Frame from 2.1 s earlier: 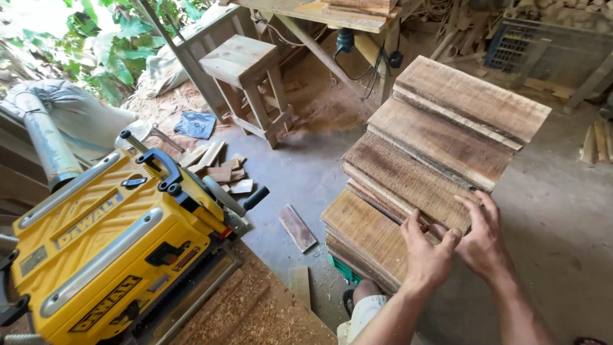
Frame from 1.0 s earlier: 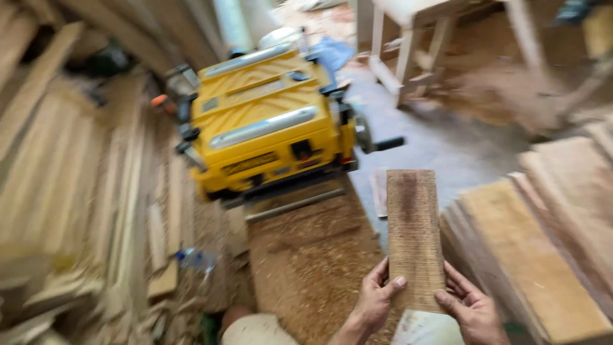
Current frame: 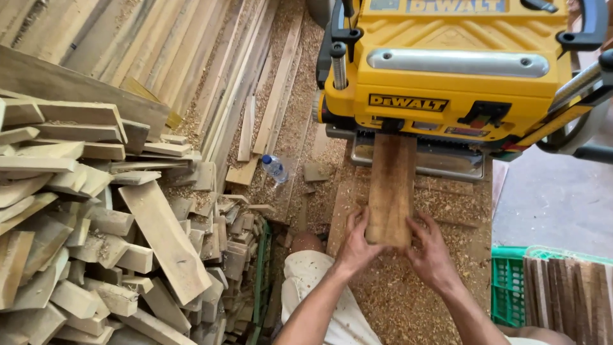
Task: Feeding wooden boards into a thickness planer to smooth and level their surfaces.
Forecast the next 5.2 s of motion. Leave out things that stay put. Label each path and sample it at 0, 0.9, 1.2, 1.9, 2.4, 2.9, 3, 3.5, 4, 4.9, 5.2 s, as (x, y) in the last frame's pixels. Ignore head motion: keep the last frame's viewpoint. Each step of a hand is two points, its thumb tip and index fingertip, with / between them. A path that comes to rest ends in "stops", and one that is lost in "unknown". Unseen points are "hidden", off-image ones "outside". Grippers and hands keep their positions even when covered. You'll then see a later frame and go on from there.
rough-sawn brown wooden board: (392, 190) (396, 152) (397, 150) (395, 141) hidden hidden hidden hidden hidden hidden hidden
dark-grained wooden board: outside outside outside outside outside outside outside outside outside (590, 255) (447, 217)
left hand: (394, 246)/(373, 204) (386, 176)/(379, 152) (386, 169)/(381, 148) (380, 149)/(375, 146) (381, 144)/(375, 144) (396, 182)/(387, 165) (405, 196)/(406, 173) outside outside (559, 309)/(552, 284) (437, 262)/(431, 248)
right hand: (400, 249)/(407, 217) (407, 179)/(410, 167) (408, 172)/(412, 160) (408, 152)/(415, 148) (404, 142)/(418, 153) (415, 185)/(421, 175) (432, 202)/(437, 192) outside outside (575, 341)/(594, 303) (459, 283)/(466, 252)

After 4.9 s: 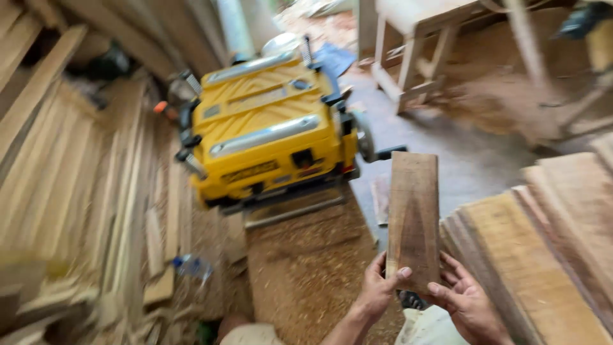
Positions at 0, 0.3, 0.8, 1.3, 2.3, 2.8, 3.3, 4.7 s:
dark-grained wooden board: (414, 220) (326, 240) (279, 239) (276, 229) (276, 210) (277, 204) (276, 200) hidden
left hand: (409, 269)/(405, 253) (337, 279)/(332, 270) (304, 291)/(277, 262) (294, 276)/(275, 254) (288, 239)/(272, 221) (285, 227)/(270, 208) (275, 216)/(267, 208) (273, 206)/(269, 205)
right hand: (433, 287)/(435, 252) (356, 288)/(356, 260) (311, 286)/(307, 256) (307, 273)/(301, 243) (302, 236)/(296, 218) (303, 221)/(297, 208) (299, 214)/(305, 201) (298, 197)/(310, 204)

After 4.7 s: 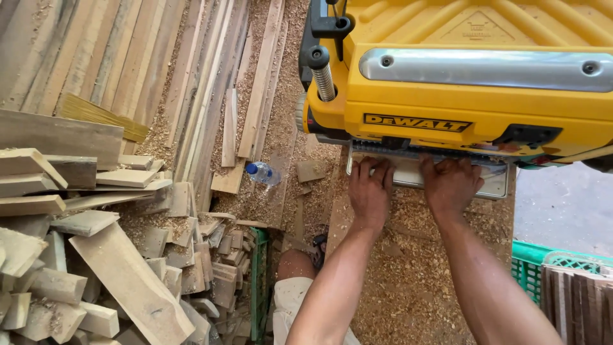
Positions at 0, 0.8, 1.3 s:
left hand: (394, 167)/(388, 163) (412, 226)/(394, 190) (443, 273)/(427, 235)
right hand: (425, 159)/(436, 175) (466, 224)/(472, 192) (475, 235)/(476, 191)

